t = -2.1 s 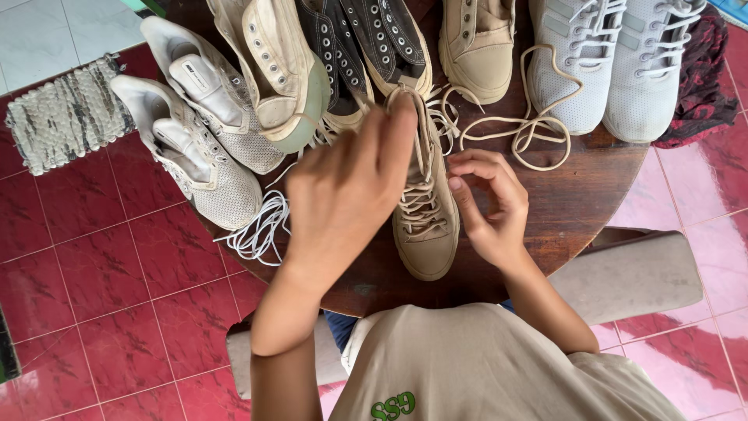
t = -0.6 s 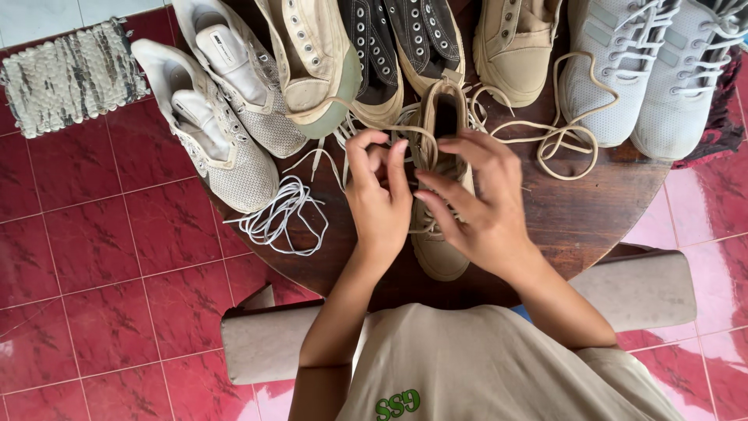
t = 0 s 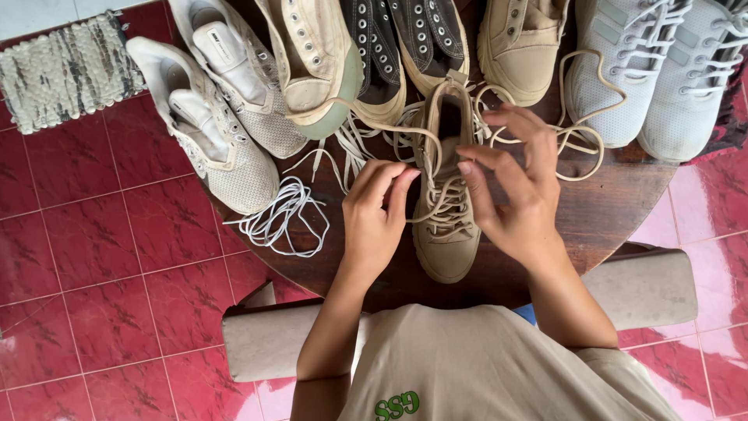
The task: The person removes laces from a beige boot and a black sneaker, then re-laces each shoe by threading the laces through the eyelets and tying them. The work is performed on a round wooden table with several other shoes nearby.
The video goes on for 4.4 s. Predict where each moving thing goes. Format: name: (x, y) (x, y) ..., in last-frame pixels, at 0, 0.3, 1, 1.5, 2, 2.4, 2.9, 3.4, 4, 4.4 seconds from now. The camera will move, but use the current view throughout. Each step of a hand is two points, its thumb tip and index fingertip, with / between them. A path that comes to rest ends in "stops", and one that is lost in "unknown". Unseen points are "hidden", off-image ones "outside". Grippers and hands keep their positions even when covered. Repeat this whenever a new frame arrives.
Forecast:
beige canvas boot: (446, 187) (446, 187) (446, 187) (456, 199) (452, 201) (452, 201) (460, 196) (462, 194) (453, 188) (453, 188)
beige shoelace: (444, 201) (440, 200) (442, 195) (459, 204) (448, 200) (453, 201) (459, 203) (461, 201) (461, 199) (453, 201)
left hand: (409, 174)/(408, 168) (408, 174)/(409, 166) (420, 171)/(412, 149) (457, 188)/(463, 171) (377, 141)/(373, 99) (405, 174)/(370, 145) (446, 184)/(452, 155) (450, 185)/(457, 150) (364, 78)/(365, 67) (426, 138)/(405, 154)
right hand: (461, 163)/(465, 152) (441, 177)/(443, 165) (458, 158)/(464, 153) (675, 144)/(695, 95) (450, 150)/(449, 135) outside/(713, 167) (495, 181)/(499, 182) (479, 174)/(489, 174) (459, 169)/(467, 159) (549, 118)/(528, 132)

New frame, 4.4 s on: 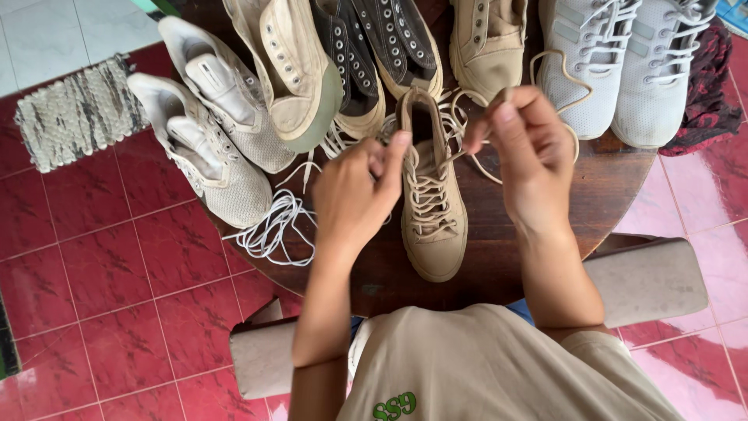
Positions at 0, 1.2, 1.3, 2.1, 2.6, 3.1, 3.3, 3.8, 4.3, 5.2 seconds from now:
beige shoelace: (428, 193) (415, 190) (415, 189) (423, 189) (420, 188) (421, 187) (416, 185) (415, 188) (412, 183) (419, 189)
left hand: (398, 136)/(384, 154) (418, 205)/(414, 197) (422, 210)/(412, 202) (326, 203)/(313, 196) (399, 196)/(394, 190) (367, 196)/(369, 181) (379, 218)/(377, 209) (412, 199)/(415, 185) (417, 205)/(418, 195) (371, 189)/(358, 192)
right hand: (504, 107)/(488, 122) (438, 217)/(435, 194) (448, 217)/(434, 194) (484, 184)/(488, 172) (454, 196)/(456, 190) (492, 169)/(487, 179) (511, 178)/(491, 186) (435, 209)/(439, 195) (429, 206)/(434, 198) (472, 175)/(485, 170)

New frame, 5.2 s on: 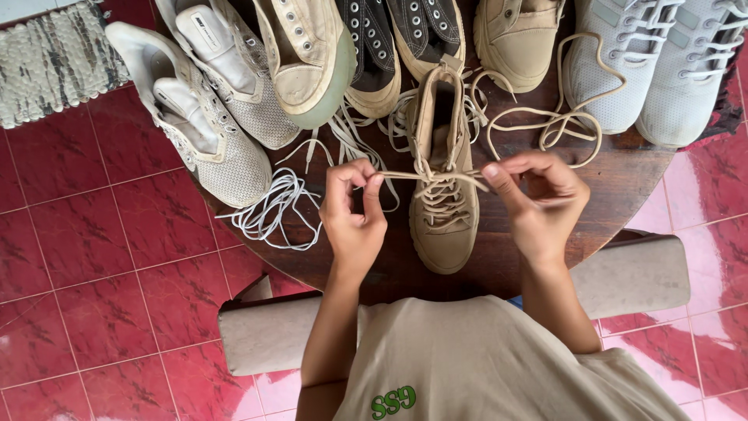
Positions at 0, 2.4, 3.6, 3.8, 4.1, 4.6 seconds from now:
beige canvas boot: (517, 40) (436, 152) (454, 131) stops
beige shoelace: (442, 187) outside outside outside hidden hidden
beige shoelace: (562, 122) (562, 122) (494, 226) (496, 227) (494, 230) (554, 267)
left hand: (378, 176)/(364, 180) (434, 147)/(407, 131) (439, 275)/(445, 272) (464, 263)/(460, 258) (403, 251)/(398, 253) (574, 250)/(577, 243)
right hand: (490, 169)/(505, 164) outside (586, 189)/(585, 190) (486, 276)/(474, 252) (628, 231)/(623, 231) outside

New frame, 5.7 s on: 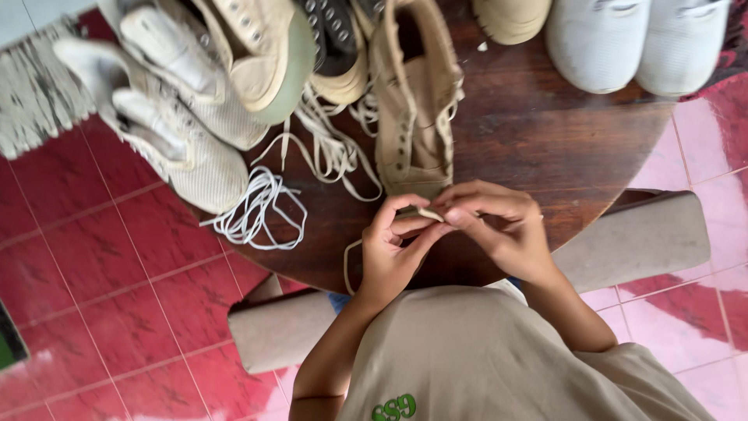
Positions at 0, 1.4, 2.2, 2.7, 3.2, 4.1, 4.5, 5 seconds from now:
beige canvas boot: (416, 105) (416, 105) (417, 118) (411, 121) (408, 127) (417, 112) (405, 108) (409, 117)
beige shoelace: (423, 215) (414, 227) (421, 232) (418, 234) (419, 245) (450, 216) (457, 205) (419, 242)
left hand: (437, 223)/(425, 204) (387, 196)/(380, 194) (402, 189)/(408, 151) (382, 202)/(386, 164) (401, 194)/(398, 175) (424, 169)/(437, 139) (453, 170)/(457, 157) (427, 178)/(424, 169)
right hand: (463, 202)/(455, 200) (457, 169)/(457, 160) (445, 176)/(438, 160) (421, 172)/(416, 156) (430, 179)/(424, 169) (498, 139)/(492, 125) (517, 191)/(514, 175) (447, 173)/(440, 160)

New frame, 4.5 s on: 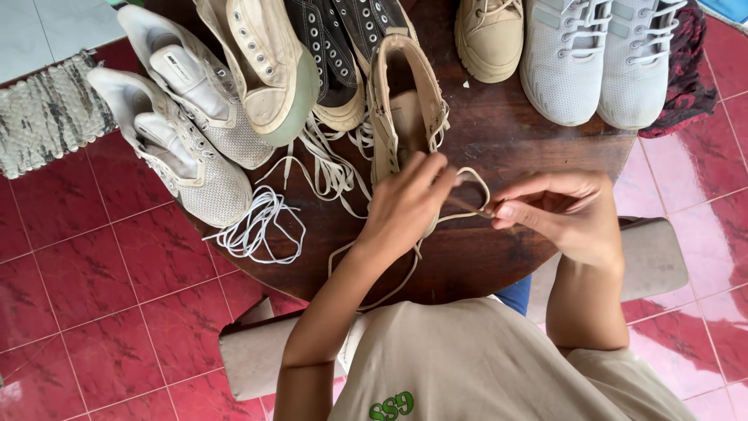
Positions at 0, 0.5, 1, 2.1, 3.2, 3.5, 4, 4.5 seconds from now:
beige shoelace: (450, 215) (417, 243) (419, 197) (492, 143) (504, 150) (472, 107) (427, 101) (441, 169)
left hand: (447, 185)/(451, 173) (425, 187)/(422, 179) (374, 196)/(368, 181) (478, 171)/(482, 170) (469, 209)/(444, 145) (464, 206)/(445, 157) (424, 159)/(428, 150) outside
right hand: (503, 203)/(500, 189) (442, 183)/(437, 171) (506, 98)/(488, 102) outside (494, 156)/(483, 167) (524, 74)/(510, 103) (456, 26)/(449, 21) unknown

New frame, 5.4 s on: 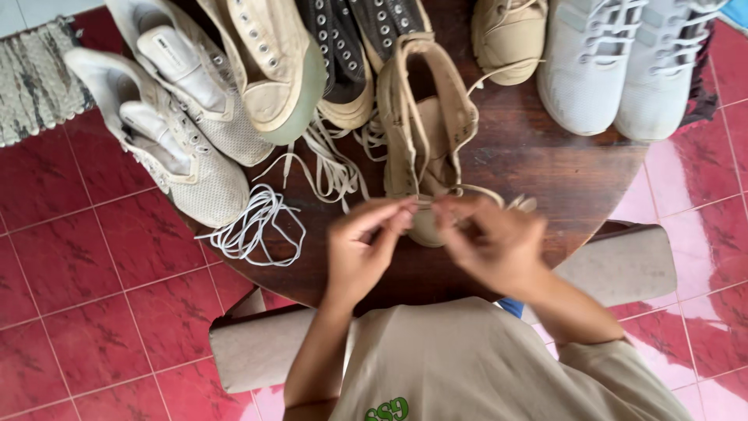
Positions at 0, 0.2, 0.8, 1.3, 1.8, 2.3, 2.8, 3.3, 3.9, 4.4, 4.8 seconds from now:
beige shoelace: (450, 193) (450, 197) (420, 185) (423, 174) (411, 197) (416, 189) (415, 183) (440, 159) (487, 245) (487, 217) (479, 206)
left hand: (399, 210)/(402, 196) (394, 208)/(403, 203) (403, 197)/(402, 187) (423, 192)/(413, 171) (244, 254)/(262, 220) (402, 178)/(393, 154) (381, 160)/(370, 144) (432, 187)/(428, 172) (420, 275)/(410, 279) (432, 225)/(428, 210) (431, 182)/(441, 162)
right hand: (443, 207)/(445, 203) (410, 223)/(411, 211) (431, 188)/(425, 173) (446, 185)/(440, 178) (483, 155)/(470, 145) (448, 203)/(436, 186) (450, 192)/(439, 177) (467, 181)/(454, 145) (743, 120)/(719, 116) (577, 160)/(569, 157) (506, 198)/(508, 187)

